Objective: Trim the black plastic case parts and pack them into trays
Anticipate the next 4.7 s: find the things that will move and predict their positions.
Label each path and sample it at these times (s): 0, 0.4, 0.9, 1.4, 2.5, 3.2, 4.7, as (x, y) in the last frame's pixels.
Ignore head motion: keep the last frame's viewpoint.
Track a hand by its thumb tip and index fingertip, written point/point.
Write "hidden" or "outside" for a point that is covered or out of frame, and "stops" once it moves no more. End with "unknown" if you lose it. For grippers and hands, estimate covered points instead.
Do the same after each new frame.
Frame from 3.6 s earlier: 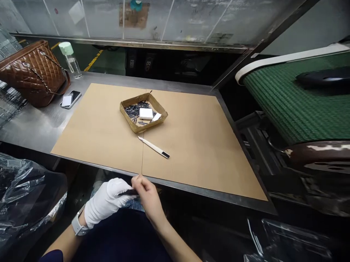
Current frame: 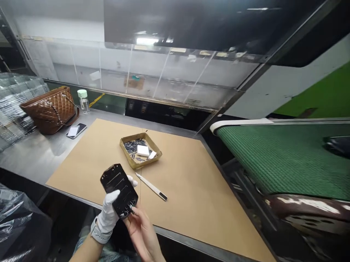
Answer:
black ribbed plastic case: (120, 191) (117, 196) (106, 192) (110, 199) (109, 208) (109, 210) (86, 201)
white utility knife: (152, 187) (152, 187) (152, 187) (152, 187) (121, 205) (119, 207) (149, 195)
right hand: (131, 204)/(127, 197) (121, 203)/(124, 192) (122, 198)/(117, 197) (130, 172)/(123, 169) (117, 205)/(112, 188) (116, 205)/(110, 188) (136, 185)/(133, 180)

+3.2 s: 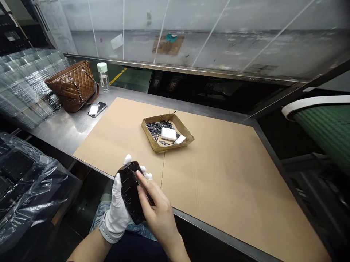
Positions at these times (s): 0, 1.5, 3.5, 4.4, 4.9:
black ribbed plastic case: (133, 191) (109, 178) hidden (125, 164) (132, 174)
white utility knife: (146, 192) (177, 183) (172, 173) stops
white rectangular block: (168, 134) (168, 134) (127, 164) (176, 131) (176, 131)
left hand: (117, 174)/(125, 159) (100, 162)/(111, 157) unknown
right hand: (140, 188)/(134, 170) (160, 170)/(157, 164) (123, 165)/(122, 158) (154, 139)/(156, 136) (141, 168)/(135, 166)

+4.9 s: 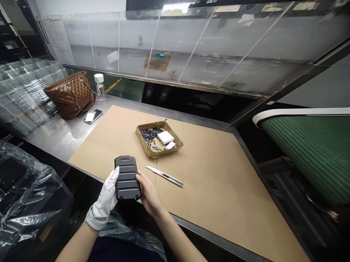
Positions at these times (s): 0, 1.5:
black ribbed plastic case: (127, 178) (144, 190)
left hand: (119, 168)/(126, 166) (126, 196)/(128, 187)
right hand: (135, 172)/(129, 170) (158, 166)/(155, 173)

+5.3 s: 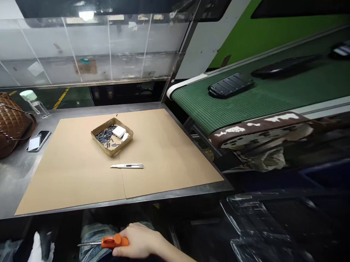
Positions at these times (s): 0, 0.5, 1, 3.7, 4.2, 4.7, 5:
black ribbed plastic case: (231, 86) (231, 86) (231, 86) (235, 74) (114, 184) (98, 186) (92, 186)
orange long-nozzle lighter: (108, 242) (206, 249) hidden hidden hidden hidden hidden
right hand: (112, 252)/(124, 253) outside/(203, 254) (187, 226)/(192, 207) (226, 70)/(223, 70) (112, 174)/(107, 163) (99, 195)/(106, 169) (100, 193)/(99, 182)

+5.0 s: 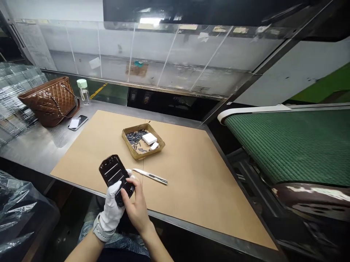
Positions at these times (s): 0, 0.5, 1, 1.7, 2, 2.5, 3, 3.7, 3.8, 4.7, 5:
black ribbed plastic case: (116, 179) (100, 172) (106, 186) (113, 203) (113, 204) (115, 203) (113, 203) (116, 195) (113, 191) (127, 200) (118, 210)
white utility knife: (151, 176) (151, 176) (151, 177) (125, 199) (125, 198) (132, 200) (118, 197) (130, 199) (134, 199) (142, 205) (143, 211)
left hand: (122, 190)/(118, 184) (103, 173)/(109, 166) (87, 171)/(103, 161) (90, 188)/(108, 173) (90, 189)/(106, 174) (92, 187)/(108, 171) (94, 189)/(112, 175) (103, 185)/(118, 172) unknown
right hand: (124, 190)/(125, 179) (127, 184)/(123, 180) (145, 176)/(145, 173) (121, 198)/(114, 180) (121, 198)/(113, 180) (123, 198)/(116, 181) (116, 195)/(110, 176) (117, 198)/(116, 179) (117, 198)/(116, 182) (138, 190)/(135, 195) (140, 187)/(133, 196)

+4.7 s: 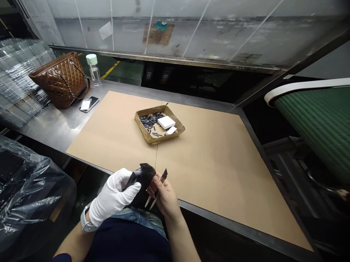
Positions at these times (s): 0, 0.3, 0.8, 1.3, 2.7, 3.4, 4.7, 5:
black ribbed plastic case: (141, 183) (132, 192) (132, 181) (120, 173) (111, 170) (111, 169) (122, 165) (136, 161)
white utility knife: (156, 189) (158, 196) (151, 197) (138, 188) (140, 180) (140, 181) (139, 182) (151, 193)
left hand: (138, 181)/(136, 181) (128, 166)/(134, 168) (124, 163)/(130, 161) (116, 161)/(125, 159) (100, 162)/(109, 152) (99, 162)/(104, 151) (116, 151)/(113, 145) (127, 154)/(122, 142)
right hand: (153, 175)/(150, 180) (156, 172)/(148, 181) (142, 179)/(136, 173) (132, 187)/(126, 173) (140, 181)/(132, 174) (138, 182)/(130, 172) (128, 184)/(127, 175) (146, 163)/(145, 173)

